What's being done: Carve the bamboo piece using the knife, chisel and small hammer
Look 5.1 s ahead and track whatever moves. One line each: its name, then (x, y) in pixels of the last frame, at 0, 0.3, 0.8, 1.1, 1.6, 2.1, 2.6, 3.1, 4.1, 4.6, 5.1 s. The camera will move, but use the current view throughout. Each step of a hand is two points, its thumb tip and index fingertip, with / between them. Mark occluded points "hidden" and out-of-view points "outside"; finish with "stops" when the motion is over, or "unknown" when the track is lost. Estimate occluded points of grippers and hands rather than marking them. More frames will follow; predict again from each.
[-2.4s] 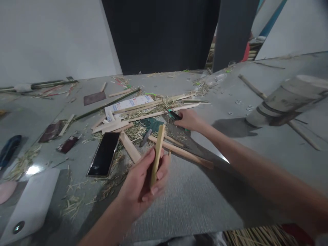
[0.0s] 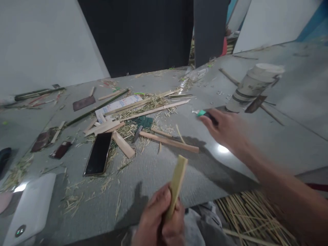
short flat bamboo piece: (176, 188) (158, 168) (160, 177) (162, 175) (156, 168) (163, 169) (154, 165) (160, 169) (163, 183) (151, 181) (158, 188)
green and black utility knife: (206, 115) (188, 156) (208, 128) (182, 167) (194, 148) (183, 170) (191, 153) (179, 166) (185, 158) (204, 123) (197, 125)
left hand: (164, 183)/(171, 194) (157, 169)/(161, 177) (159, 184)/(163, 193) (159, 175)/(163, 185) (156, 171)/(159, 174) (163, 174)/(163, 191) (152, 166)/(156, 176) (161, 172)/(162, 186) (162, 178)/(166, 191) (151, 182)/(152, 194) (159, 178)/(166, 194)
right hand: (199, 121)/(206, 128) (183, 161)/(188, 159) (201, 128)/(208, 136) (176, 177)/(182, 172) (189, 151)/(196, 152) (178, 180)/(185, 174) (186, 156)/(193, 156) (175, 172)/(182, 164) (178, 166)/(186, 160) (200, 126)/(210, 130) (165, 162)/(161, 161)

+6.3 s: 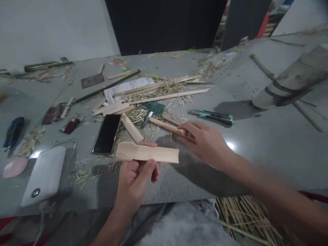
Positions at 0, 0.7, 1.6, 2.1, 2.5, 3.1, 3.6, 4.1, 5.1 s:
short flat bamboo piece: (148, 153) (151, 116) (158, 142) stops
small wooden-handled hammer: (172, 128) (185, 116) (193, 110) (185, 113) (187, 112) (184, 111) (184, 111) stops
slim wooden-handled chisel: (173, 121) hidden (177, 118) (150, 119) (150, 125) (150, 126) (149, 126) (153, 124) (157, 124)
left hand: (152, 155)/(154, 148) (155, 106)/(154, 109) (160, 125)/(159, 121) (154, 117)/(156, 130) (156, 122)/(155, 133) unknown
right hand: (180, 137)/(178, 131) (193, 125)/(196, 128) (188, 127)/(192, 125) (183, 130)/(187, 135) (186, 122)/(189, 131) (184, 124)/(189, 133) (184, 125)/(190, 134) stops

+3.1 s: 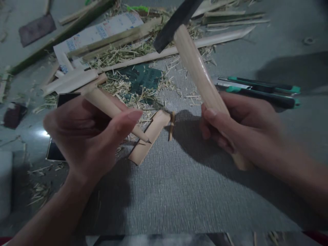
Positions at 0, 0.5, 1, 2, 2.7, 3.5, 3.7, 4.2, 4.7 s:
small wooden-handled hammer: (203, 81) (203, 82) (203, 88) (202, 88) (202, 85) (170, 97) (169, 97) (171, 100) (172, 100)
slim wooden-handled chisel: (122, 120) (120, 122) (129, 116) (136, 119) (129, 123) (133, 126) (132, 124) (134, 121) (138, 123)
right hand: (198, 112)/(207, 128) (198, 112)/(207, 129) (197, 116)/(206, 132) (196, 116)/(208, 132) (198, 115)/(205, 132) (174, 125)/(181, 135) (175, 120)/(179, 135) (175, 120)/(177, 133) (177, 120)/(175, 133)

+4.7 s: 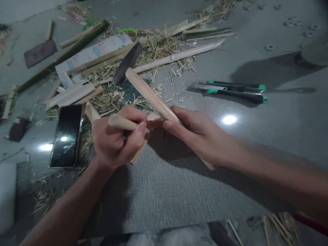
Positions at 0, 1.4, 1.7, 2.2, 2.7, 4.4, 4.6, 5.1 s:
short flat bamboo piece: (143, 140) (153, 131) (155, 130) (148, 139) (153, 126) (148, 140) (155, 144) (151, 140)
small wooden-handled hammer: (156, 105) (156, 103) (156, 103) (156, 105) (156, 104) (161, 102) (176, 89) (166, 100)
slim wooden-handled chisel: (129, 125) (131, 127) (131, 130) (127, 126) (130, 120) hidden (72, 100) (14, 103)
right hand: (161, 120)/(163, 132) (162, 121)/(169, 133) (161, 121)/(170, 134) (161, 121)/(169, 134) (161, 121)/(167, 133) (165, 118)/(168, 130) (170, 114)/(178, 119) (172, 134)/(178, 126)

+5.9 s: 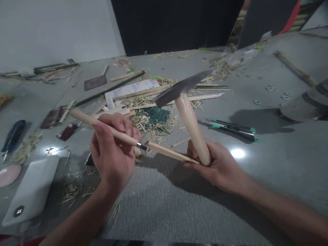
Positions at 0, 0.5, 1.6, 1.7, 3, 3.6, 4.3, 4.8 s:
short flat bamboo piece: (172, 152) (170, 155) (167, 159) (167, 159) (167, 158) (177, 153) (170, 144) (169, 145)
small wooden-handled hammer: (192, 126) (188, 130) (181, 131) (181, 131) (182, 130) (198, 137) (207, 136) (205, 136)
slim wooden-handled chisel: (109, 130) (94, 134) (100, 134) (108, 136) (128, 135) (145, 133) (137, 127) (137, 127)
left hand: (100, 113)/(125, 134) (96, 116)/(122, 139) (100, 122)/(118, 137) (112, 125)/(126, 140) (132, 122)/(139, 138) (159, 150)/(171, 135) (166, 144)/(157, 133) (165, 145)/(158, 135)
right hand: (183, 162)/(197, 161) (182, 163)/(193, 162) (181, 167)/(193, 166) (181, 167)/(193, 165) (180, 169)/(191, 162) (198, 173)/(197, 151) (200, 167)/(203, 149) (198, 167)/(201, 150)

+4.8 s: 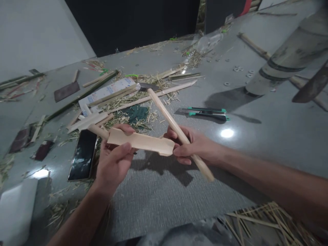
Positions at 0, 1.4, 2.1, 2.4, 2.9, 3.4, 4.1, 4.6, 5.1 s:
short flat bamboo piece: (141, 141) (150, 144) (142, 157) (147, 161) (154, 160) hidden hidden (150, 162) (153, 156)
small wooden-handled hammer: (175, 126) (179, 116) (165, 125) (159, 132) (155, 133) (171, 120) (178, 112) (178, 112) (181, 113)
slim wooden-handled chisel: (100, 132) (92, 132) (102, 153) (114, 168) (134, 158) (178, 144) (176, 130) (175, 128) (176, 126)
left hand: (134, 144)/(128, 135) (105, 125)/(109, 123) (100, 149)/(128, 132) (130, 164)/(142, 148) (150, 154)/(155, 144) (186, 147)/(177, 149) (185, 153)/(177, 125) (145, 155)/(148, 155) (151, 164)/(148, 156)
right hand: (171, 156)/(175, 139) (169, 144)/(174, 137) (162, 155)/(163, 150) (159, 162)/(159, 156) (161, 164)/(155, 155) (162, 163)/(164, 142) (164, 155)/(169, 137) (164, 150)/(169, 137) (165, 145)/(169, 134)

